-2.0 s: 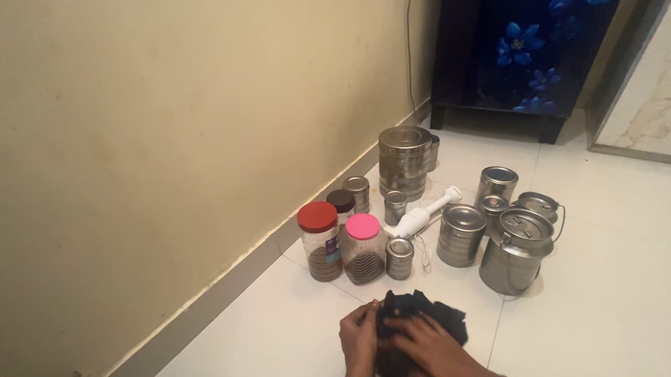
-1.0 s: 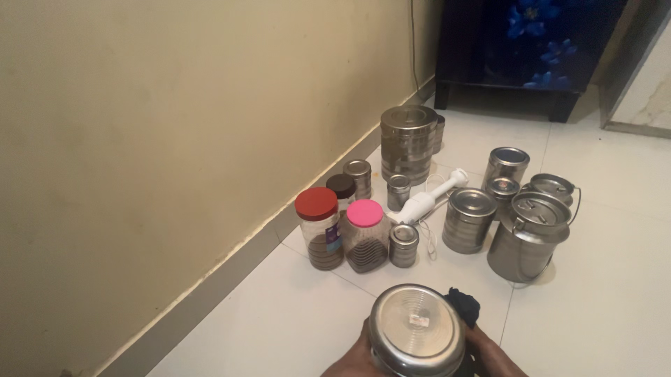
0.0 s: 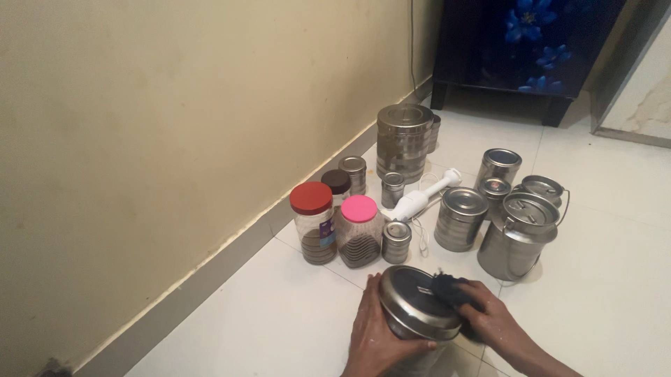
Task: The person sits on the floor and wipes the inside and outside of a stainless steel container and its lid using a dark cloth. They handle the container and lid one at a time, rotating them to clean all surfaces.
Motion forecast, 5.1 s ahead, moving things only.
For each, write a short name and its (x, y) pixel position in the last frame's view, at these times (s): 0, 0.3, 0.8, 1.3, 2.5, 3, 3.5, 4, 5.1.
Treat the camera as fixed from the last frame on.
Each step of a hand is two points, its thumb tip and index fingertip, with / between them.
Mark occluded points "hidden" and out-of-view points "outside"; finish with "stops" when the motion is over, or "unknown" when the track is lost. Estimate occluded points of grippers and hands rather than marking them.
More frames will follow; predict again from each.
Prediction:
stainless steel container: (409, 346) (412, 347) (406, 334) (399, 343) (374, 348) (372, 341) (387, 354) (394, 324) (340, 321)
round steel lid: (419, 302) (414, 300) (423, 298) (434, 322) (397, 318) (394, 318) (401, 310) (468, 354) (413, 329)
dark cloth: (453, 295) (447, 297) (446, 280) (469, 320) stops
left hand: (434, 346)/(371, 271) (437, 347)/(379, 273) (434, 350)/(378, 277) (411, 371)/(389, 286) (390, 363)/(370, 282) (391, 363)/(373, 289) (372, 317)/(359, 291) (368, 314)/(339, 307) (297, 306)/(307, 284)
right hand: (460, 306)/(450, 289) (437, 326)/(421, 303) (435, 273)/(425, 264) (417, 270)/(421, 285) (375, 267)/(377, 273) (358, 259)/(373, 263) (406, 257)/(407, 271) (460, 316)/(470, 315) (434, 365)/(427, 361)

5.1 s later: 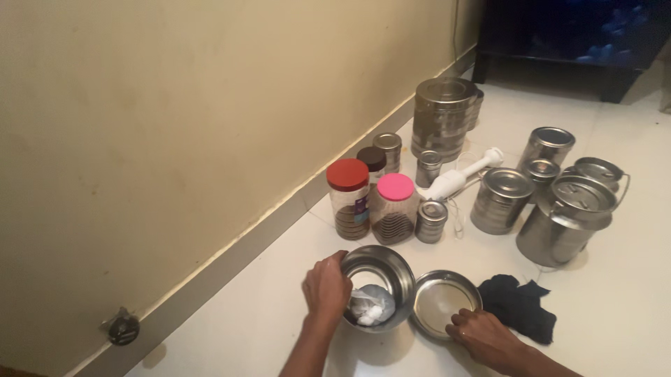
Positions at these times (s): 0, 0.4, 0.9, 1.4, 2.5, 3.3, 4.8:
stainless steel container: (376, 289) (382, 299) (390, 294) (367, 292) (378, 298) (364, 291) (525, 353)
dark cloth: (519, 305) (519, 305) (519, 305) (519, 305) (497, 297) (509, 333) (528, 344)
small knotted plastic bag: (370, 306) (370, 306) (397, 274) (428, 237) (395, 260) stops
left hand: (336, 273)/(345, 253) (349, 274)/(357, 257) (351, 291)/(356, 260) (335, 278)/(340, 257) (345, 276)/(354, 257) (332, 281)/(329, 260) (510, 315)/(534, 300)
right hand: (465, 338)/(458, 335) (433, 299)/(423, 279) (382, 316)/(375, 302) (436, 248)/(434, 212) (508, 310)/(495, 286) (522, 310)/(506, 294) (554, 353)/(541, 318)

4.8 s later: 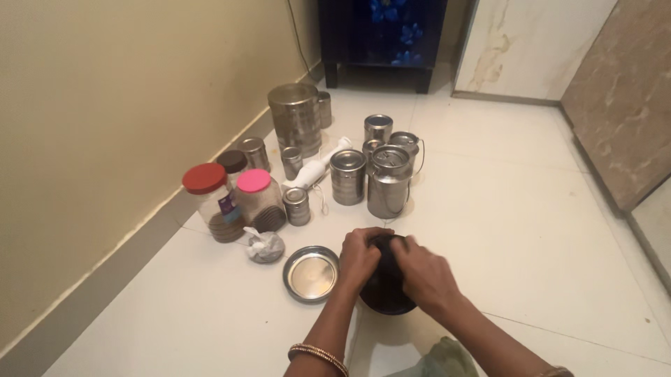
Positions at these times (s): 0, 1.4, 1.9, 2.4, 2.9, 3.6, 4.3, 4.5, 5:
stainless steel container: (388, 279) (430, 266) (435, 270) (434, 267) (438, 258) (432, 254) (455, 267) (446, 267) (433, 267)
dark cloth: (388, 270) (432, 261) (444, 264) (457, 267) (435, 300) (441, 250) (469, 287) (441, 300) (431, 276)
left hand: (372, 251)/(389, 233) (414, 241)/(443, 225) (425, 240)/(450, 229) (429, 238)/(448, 225) (427, 234)/(449, 219) (432, 238)/(416, 214) (437, 239)/(454, 225) (423, 240)/(446, 220) (430, 243)/(457, 230)
right hand: (410, 272)/(397, 246) (393, 280)/(390, 260) (407, 278)/(405, 265) (472, 302)/(458, 287) (433, 300)/(424, 290) (420, 275)/(425, 272) (498, 306)/(486, 298) (472, 323)/(432, 297) (428, 303)/(415, 281)

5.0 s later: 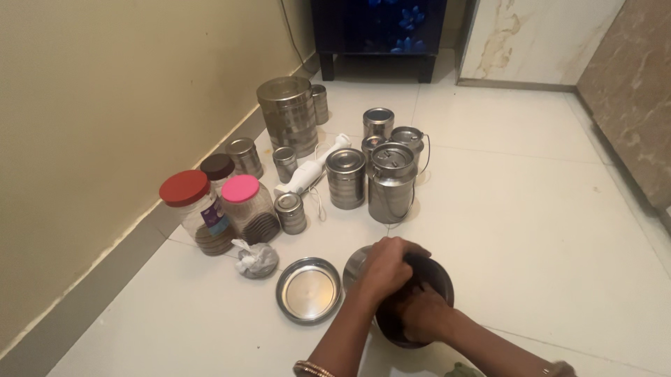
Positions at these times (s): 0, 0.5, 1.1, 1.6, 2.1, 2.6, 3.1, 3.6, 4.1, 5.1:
stainless steel container: (403, 292) (385, 282) (380, 280) (391, 280) (389, 280) (389, 275) (427, 301) (404, 304) (404, 303) (397, 291)
dark cloth: (407, 298) (434, 285) (401, 293) (389, 301) (400, 301) (409, 311) (420, 323) (426, 315) (429, 309) (392, 315)
left hand: (399, 267)/(425, 253) (414, 266)/(434, 259) (385, 256)/(406, 242) (387, 254)/(410, 240) (393, 253)/(419, 245) (382, 247)/(407, 234) (401, 263)/(426, 249) (377, 268)/(398, 250) (377, 267)/(397, 246) (397, 278)/(393, 244)
right hand: (404, 327)/(391, 305) (380, 297)/(378, 281) (407, 328)/(406, 306) (384, 318)/(373, 294) (391, 284)/(384, 277) (364, 293)/(364, 293) (430, 346)/(425, 329) (444, 307)/(436, 304) (457, 328)/(449, 313) (395, 324)/(395, 301)

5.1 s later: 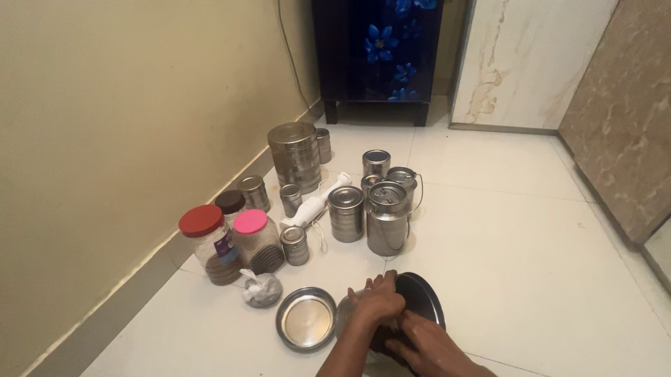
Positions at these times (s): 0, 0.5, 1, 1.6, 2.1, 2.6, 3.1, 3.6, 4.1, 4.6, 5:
stainless steel container: (394, 316) (398, 326) (399, 324) (388, 315) (399, 317) (380, 307) (384, 338) (341, 300) (329, 299) (308, 320) (346, 295)
dark cloth: (390, 337) (425, 321) (421, 328) (427, 312) (406, 333) (392, 333) (414, 299) (370, 237) (352, 230) (306, 270) (386, 249)
left hand: (394, 304)/(390, 273) (395, 296)/(412, 283) (402, 289)/(414, 283) (402, 289)/(420, 280) (392, 292)/(414, 276) (373, 278)/(380, 262) (375, 286)/(358, 301) (294, 211)/(298, 249) (280, 234)/(285, 276) (274, 242)/(286, 263) (253, 244)/(271, 284)
right hand: (392, 346)/(392, 325) (451, 345)/(442, 331) (428, 367)/(420, 350) (401, 322)/(395, 315) (376, 336)/(375, 330) (389, 358)/(387, 321) (387, 306)/(394, 302) (371, 251)/(374, 247) (358, 264)/(361, 238) (318, 304)/(301, 257) (394, 264)/(384, 256)

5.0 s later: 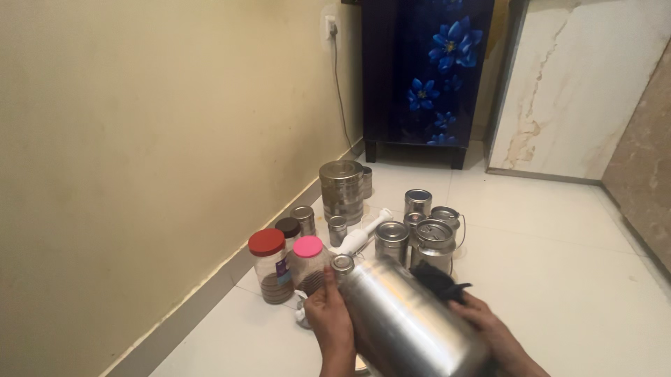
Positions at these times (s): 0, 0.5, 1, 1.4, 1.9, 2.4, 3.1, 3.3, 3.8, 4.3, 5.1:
stainless steel container: (407, 323) (449, 301) (408, 288) (407, 318) (406, 328) (414, 347) (419, 354) (415, 349) (421, 354) (386, 364) (389, 364)
dark cloth: (440, 285) (514, 298) (415, 320) (447, 283) (425, 291) (423, 293) (421, 295) (444, 309) (449, 325) (385, 313) (392, 317)
left hand: (327, 269)/(339, 306) (380, 293)/(400, 286) (359, 298)/(368, 292) (369, 305)/(370, 296) (387, 298)/(395, 313) (387, 308)/(380, 334) (378, 301)/(372, 335) (357, 292)/(351, 331) (399, 309)/(387, 342) (360, 299)/(365, 317) (366, 301)/(365, 339)
right hand: (449, 299)/(437, 291) (524, 291)/(501, 275) (406, 340)/(406, 309) (447, 302)/(445, 276) (431, 309)/(432, 286) (427, 302)/(421, 288) (434, 307)/(426, 298) (449, 304)/(440, 299) (429, 324)/(430, 315) (380, 349)/(384, 310) (388, 341)/(392, 301)

